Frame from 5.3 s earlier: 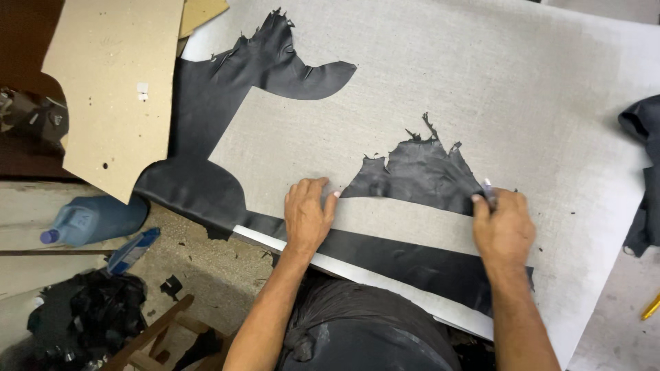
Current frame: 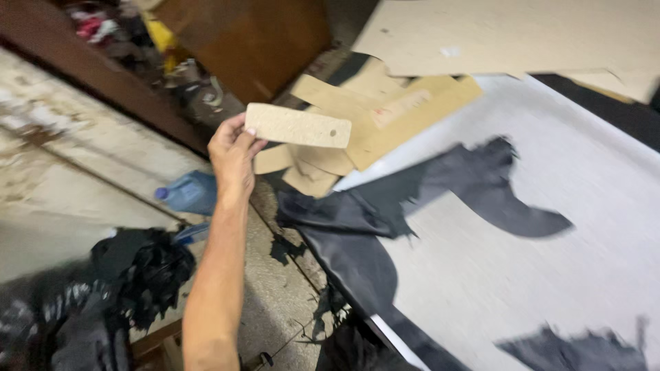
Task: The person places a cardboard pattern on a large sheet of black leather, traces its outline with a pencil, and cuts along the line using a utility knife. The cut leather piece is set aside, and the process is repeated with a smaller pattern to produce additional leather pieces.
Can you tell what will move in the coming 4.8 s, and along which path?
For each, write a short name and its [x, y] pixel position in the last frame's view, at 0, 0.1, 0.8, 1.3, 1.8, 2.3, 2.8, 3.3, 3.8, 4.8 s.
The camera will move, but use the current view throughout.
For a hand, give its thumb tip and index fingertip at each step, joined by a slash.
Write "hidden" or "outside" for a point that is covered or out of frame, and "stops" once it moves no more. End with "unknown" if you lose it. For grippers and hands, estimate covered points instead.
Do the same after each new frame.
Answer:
small rectangular cardboard pattern with hole: [298, 126] [358, 171] outside outside outside outside outside outside outside outside
metal utility knife: hidden outside outside outside outside outside [583, 367] [561, 357] outside outside
ragged triangular black leather scrap: [577, 352] [577, 352] [577, 352] [604, 370] outside outside stops
left hand: [253, 130]/[252, 117] [308, 168]/[308, 156] outside [548, 346]/[531, 328] [531, 332]/[528, 317] outside outside outside outside outside

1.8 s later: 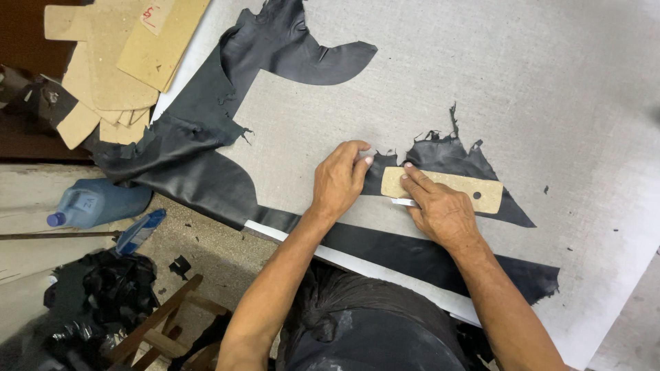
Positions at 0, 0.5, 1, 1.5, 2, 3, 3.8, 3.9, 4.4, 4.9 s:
small rectangular cardboard pattern with hole: [442, 191] [442, 192] [433, 189] [440, 192] [439, 193] [460, 206] [456, 204] [452, 203] [462, 139] [444, 88]
metal utility knife: [405, 202] [563, 228] [424, 169] [411, 171] [506, 204] [395, 204] [458, 232] [487, 231] [498, 233] [628, 283]
ragged triangular black leather scrap: [441, 162] [452, 159] [452, 159] [452, 159] [452, 159] [452, 159] [452, 159] [452, 159] [452, 159] [460, 163]
rectangular black leather piece: hidden hidden hidden hidden hidden hidden hidden hidden [437, 196] [563, 255]
left hand: [372, 163]/[369, 151] [441, 258]/[435, 203] [436, 254]/[429, 198] [432, 252]/[430, 204] [451, 235]/[472, 193] [445, 195]/[461, 199] [418, 189]/[462, 196] [415, 187]/[460, 196] [424, 151]/[430, 145] [425, 162]/[413, 155]
right hand: [410, 208]/[408, 181] [562, 239]/[563, 228] [443, 179]/[433, 166] [437, 189]/[426, 169] [504, 220]/[510, 207] [388, 198]/[395, 196] [417, 224]/[403, 205] [446, 229]/[430, 210] [492, 228]/[513, 217] [595, 291]/[614, 296]

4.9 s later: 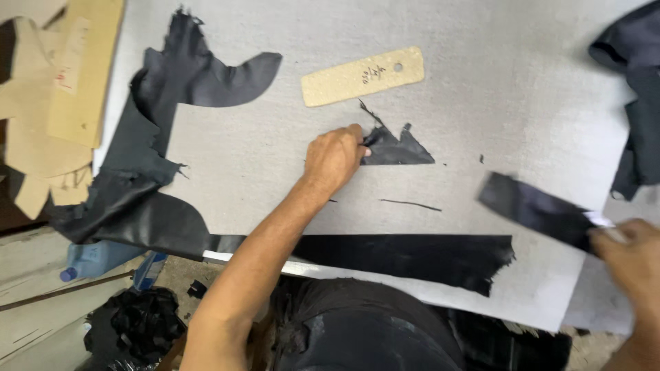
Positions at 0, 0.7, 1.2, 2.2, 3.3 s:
metal utility knife: [606, 227] [524, 235] [525, 215] [527, 167] hidden
large black leather remnant with long strip: [129, 183] [131, 192] [155, 179] [168, 158] [206, 145]
left hand: [369, 151]/[355, 147] [242, 298]/[245, 276] [221, 226]/[209, 209] [187, 192]/[168, 187] [212, 169]/[206, 159]
right hand: [573, 242]/[596, 243] [496, 238]/[513, 241] [527, 193]/[547, 189] [504, 163]/[520, 179] unknown

